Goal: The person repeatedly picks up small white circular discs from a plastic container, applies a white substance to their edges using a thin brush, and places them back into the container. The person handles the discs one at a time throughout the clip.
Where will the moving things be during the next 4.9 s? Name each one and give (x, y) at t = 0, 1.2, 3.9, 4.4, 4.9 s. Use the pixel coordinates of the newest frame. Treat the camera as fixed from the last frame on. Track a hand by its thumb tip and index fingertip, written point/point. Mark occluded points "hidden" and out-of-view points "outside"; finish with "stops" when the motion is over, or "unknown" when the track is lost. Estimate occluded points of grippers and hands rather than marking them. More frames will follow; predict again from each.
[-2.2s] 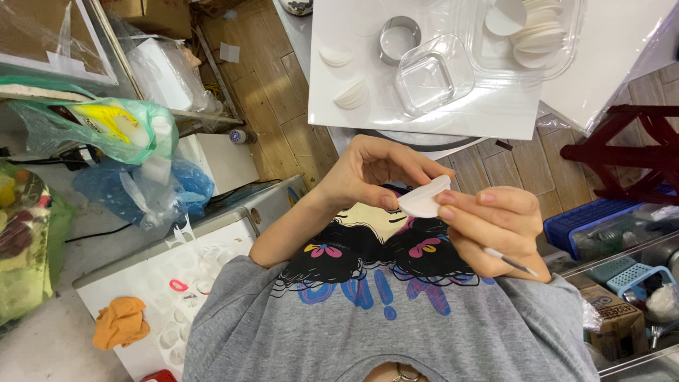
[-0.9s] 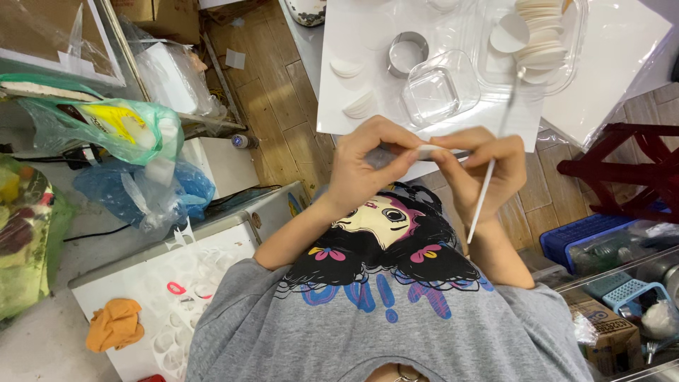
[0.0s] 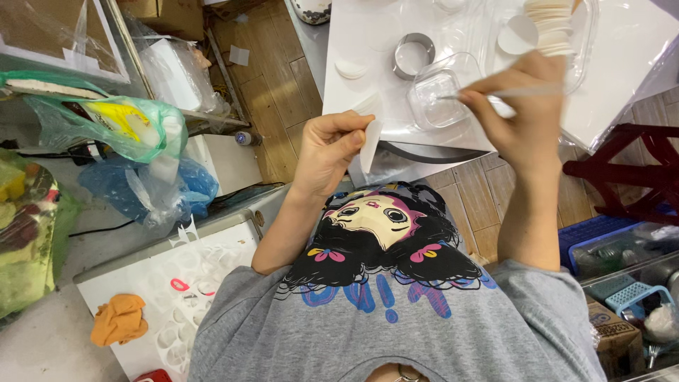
thin white brush: (509, 92) (451, 193) (508, 154) (508, 154) (524, 145)
bundle of folded white discs: (369, 146) (396, 196) (462, 163) (462, 163) (470, 149)
left hand: (363, 136)/(368, 120) (387, 180)/(385, 168) unknown
right hand: (461, 100)/(473, 97) (409, 197)/(408, 168) (479, 162)/(482, 152) (477, 161)/(482, 152) (483, 149)/(494, 141)

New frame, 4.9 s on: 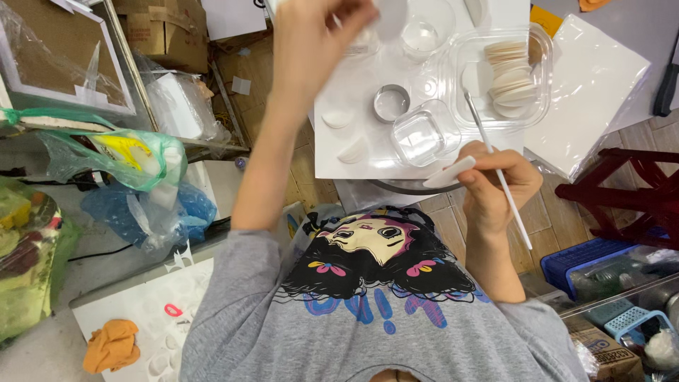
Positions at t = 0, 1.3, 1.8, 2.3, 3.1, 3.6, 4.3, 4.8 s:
thin white brush: (498, 170) (454, 177) (439, 197) (474, 179) (502, 159) (532, 140) (480, 166) (470, 172)
bundle of folded white discs: (450, 172) (399, 172) (388, 192) (426, 190) (466, 190) (482, 157) (431, 187) (419, 188)
folded white disc: (390, 17) (396, 167) hidden hidden hidden hidden hidden hidden
left hand: (376, 30)/(369, 29) (388, 166)/(386, 151) (387, 198)/(390, 175) (427, 214)/(420, 170) (463, 196)/(458, 167) (489, 179)/(475, 132) (427, 230)/(425, 163) (416, 214)/(417, 164)
right hand: (462, 172)/(472, 165) (410, 162)/(422, 157) (378, 206)/(409, 194) (439, 184)/(452, 176) (474, 178)/(483, 165) (475, 156)/(502, 145) (445, 198)/(465, 178) (437, 201)/(458, 183)

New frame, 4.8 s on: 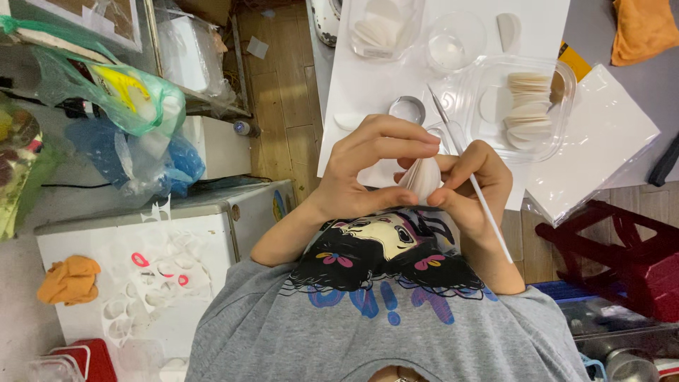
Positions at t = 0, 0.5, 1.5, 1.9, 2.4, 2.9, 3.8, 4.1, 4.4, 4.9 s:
thin white brush: (470, 173) (473, 173) (472, 166) (460, 168) (512, 181) (520, 181) (495, 171) (536, 188) (501, 187) (524, 103)
bundle of folded white discs: (421, 178) (422, 182) (423, 174) (406, 176) (326, 83) (330, 85) (341, 89) stops
flat white disc: hidden hidden hidden hidden hidden hidden (419, 170) (473, 161) (455, 174) (487, 145)
left hand: (413, 204)/(423, 153) (422, 224)/(436, 156) (414, 209)/(426, 144) (402, 201)/(407, 143) (336, 98)/(322, 43) (370, 94)/(359, 63) (393, 168)/(397, 163) (339, 120)/(331, 97) (341, 123)/(332, 103) (336, 140)/(328, 125)
right hand: (433, 195)/(455, 182) (441, 195)/(459, 185) (449, 186)/(459, 169) (435, 184)/(445, 172) (490, 174)/(487, 174) (518, 175)/(488, 169) (450, 170)/(456, 143) (489, 158)/(504, 147) (466, 169)/(481, 165) (485, 117)/(504, 112)

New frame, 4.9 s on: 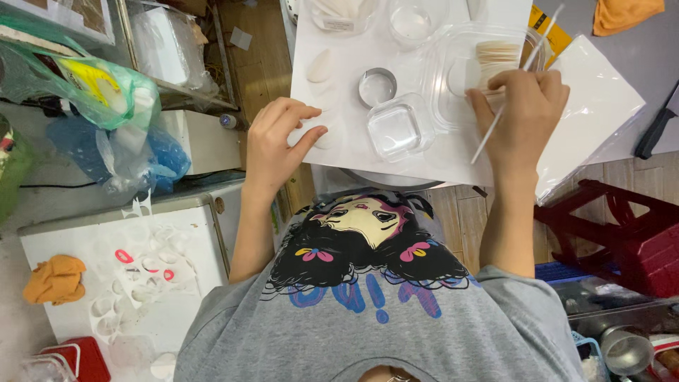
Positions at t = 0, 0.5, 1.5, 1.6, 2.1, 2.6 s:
thin white brush: (516, 87) (565, 99) (559, 138) (543, 133) (506, 150) (524, 162)
flat white disc: (479, 131) (520, 92) (519, 114) (509, 113) (462, 128) (490, 120)
left hand: (324, 129)/(315, 113) (349, 132)/(341, 114) (496, 95)/(499, 80) (484, 99)/(490, 87) (458, 114)/(449, 96) outside
right hand: (476, 102)/(496, 96) (522, 96)/(539, 89) (525, 115)/(538, 115) (510, 112)/(519, 111) (473, 130)/(477, 121) (501, 122)/(500, 125)

